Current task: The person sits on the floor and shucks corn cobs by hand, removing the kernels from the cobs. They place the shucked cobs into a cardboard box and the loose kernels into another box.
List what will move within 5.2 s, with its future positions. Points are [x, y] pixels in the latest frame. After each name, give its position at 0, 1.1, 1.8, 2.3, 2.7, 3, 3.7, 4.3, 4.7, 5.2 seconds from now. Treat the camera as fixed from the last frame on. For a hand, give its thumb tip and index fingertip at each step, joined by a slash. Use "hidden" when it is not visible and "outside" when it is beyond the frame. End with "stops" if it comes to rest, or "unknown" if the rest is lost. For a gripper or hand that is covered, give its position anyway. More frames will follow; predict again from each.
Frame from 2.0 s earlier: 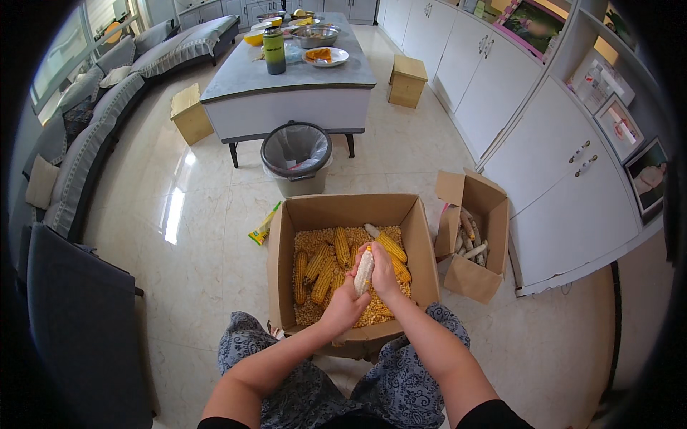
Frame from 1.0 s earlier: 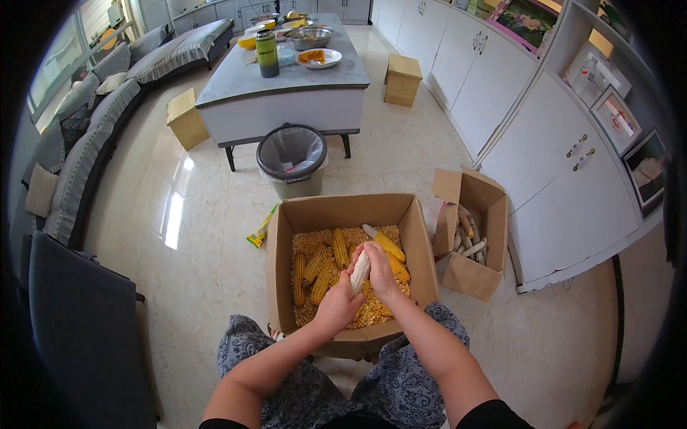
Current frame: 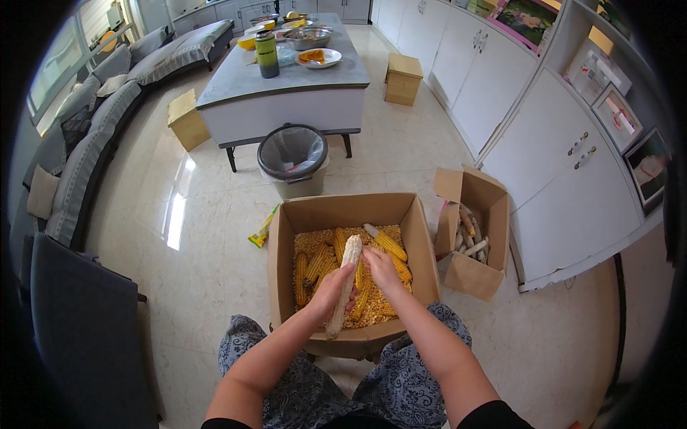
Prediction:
stripped white corn cob: [345, 283] [398, 253] [390, 251] [387, 249] [427, 227] hidden hidden hidden hidden hidden
large cardboard box of corn: [353, 270] [353, 270] [353, 270] [353, 270] [353, 270] [353, 270] [350, 268] [342, 285] [343, 287] [335, 284]
left hand: [349, 264]/[353, 279] [363, 276]/[370, 268] [361, 271]/[362, 253] [346, 261]/[358, 250] [332, 261]/[330, 260] [328, 272]/[314, 262] [280, 273]/[279, 270] [276, 308]/[268, 306] [278, 298]/[268, 294] [276, 263]/[268, 265]
right hand: [364, 248]/[355, 247] [423, 227]/[414, 227] [418, 231]/[412, 236] [419, 232]/[411, 234] [449, 222]/[457, 221] [477, 224]/[500, 219] [358, 209]/[356, 202] [334, 236]/[333, 231] [333, 238]/[333, 232] [331, 244]/[332, 240]

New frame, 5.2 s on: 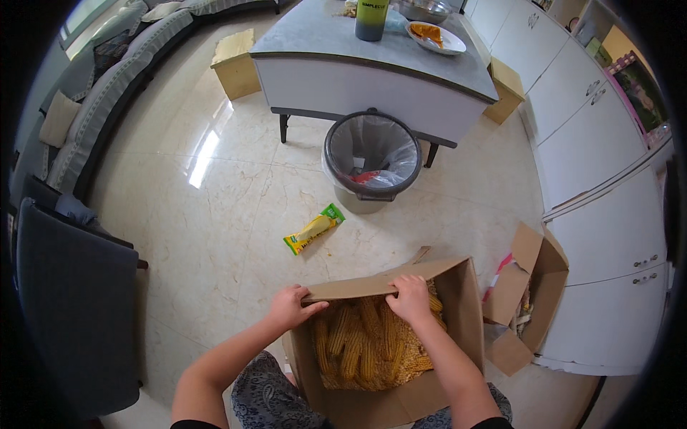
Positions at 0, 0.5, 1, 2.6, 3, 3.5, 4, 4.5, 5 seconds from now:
large cardboard box of corn: [384, 343] [381, 334] [375, 321] [374, 325] [372, 323] [374, 321] [374, 321] [377, 331] [385, 342]
left hand: [319, 302]/[307, 297] [334, 290]/[332, 285] [335, 294]/[330, 285] [337, 293]/[326, 283] [337, 296]/[326, 286] [336, 295]/[325, 284] [336, 295]/[324, 286] [338, 297]/[319, 287] [316, 302]/[290, 277]
right hand: [393, 294]/[395, 287] [393, 246]/[396, 244] [395, 260]/[400, 253] [337, 248]/[336, 247] [342, 257]/[337, 252] [337, 252]/[337, 253] [339, 258]/[338, 256] [352, 231]/[350, 236] [436, 352]/[435, 339]

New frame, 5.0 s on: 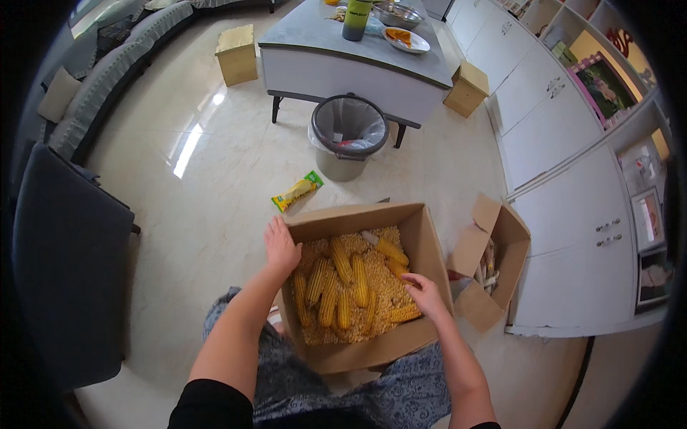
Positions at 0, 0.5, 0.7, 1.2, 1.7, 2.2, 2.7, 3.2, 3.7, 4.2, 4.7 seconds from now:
large cardboard box of corn: [360, 284] [358, 284] [360, 283] [368, 260] stops
yellow corn cob with bare white tip: [386, 249] [386, 249] [386, 249] [386, 249] [386, 249] [399, 243] [396, 247] [386, 257] [385, 300] stops
left hand: [299, 244]/[278, 219] [286, 305]/[281, 304] [290, 298]/[288, 296] [295, 248]/[287, 244] [332, 277]/[326, 254] [346, 270]/[344, 242] [356, 273]/[356, 246] [391, 275]/[373, 264] [385, 313]/[385, 306] [393, 307]/[388, 306] [390, 309]/[383, 306]
right hand: [405, 286]/[404, 276] [364, 344]/[373, 327] [352, 368]/[354, 348] [338, 334]/[326, 320] [371, 289]/[375, 283] [402, 261]/[414, 255] [392, 256]/[404, 257] [389, 280]/[386, 275] [412, 274]/[401, 256] [415, 265]/[401, 263] [405, 267]/[394, 268]

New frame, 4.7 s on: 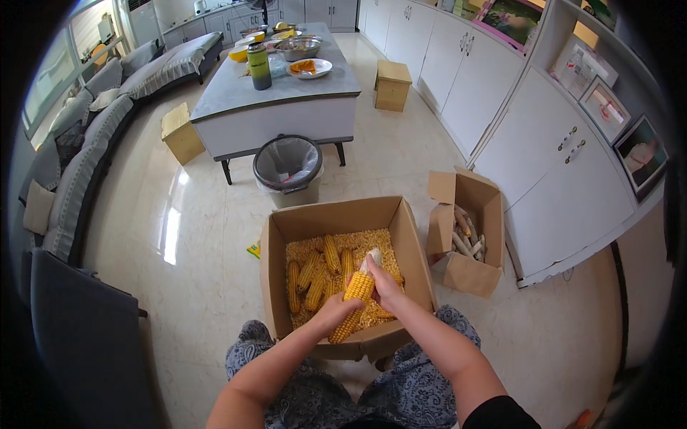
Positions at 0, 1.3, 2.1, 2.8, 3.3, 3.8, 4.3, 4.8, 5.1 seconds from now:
yellow corn cob with bare white tip: [355, 296] [345, 294] [341, 291] [351, 289] [355, 291] [354, 291] [352, 289] stops
left hand: [362, 302]/[359, 303] [348, 296]/[356, 304] [338, 292]/[353, 299] [351, 295]/[361, 298] [361, 298]/[360, 298] [362, 300]/[358, 294] stops
right hand: [363, 261]/[356, 266] [359, 255]/[348, 262] [356, 252]/[344, 254] [358, 257]/[354, 255] [359, 262]/[359, 254] [359, 265]/[358, 255] stops

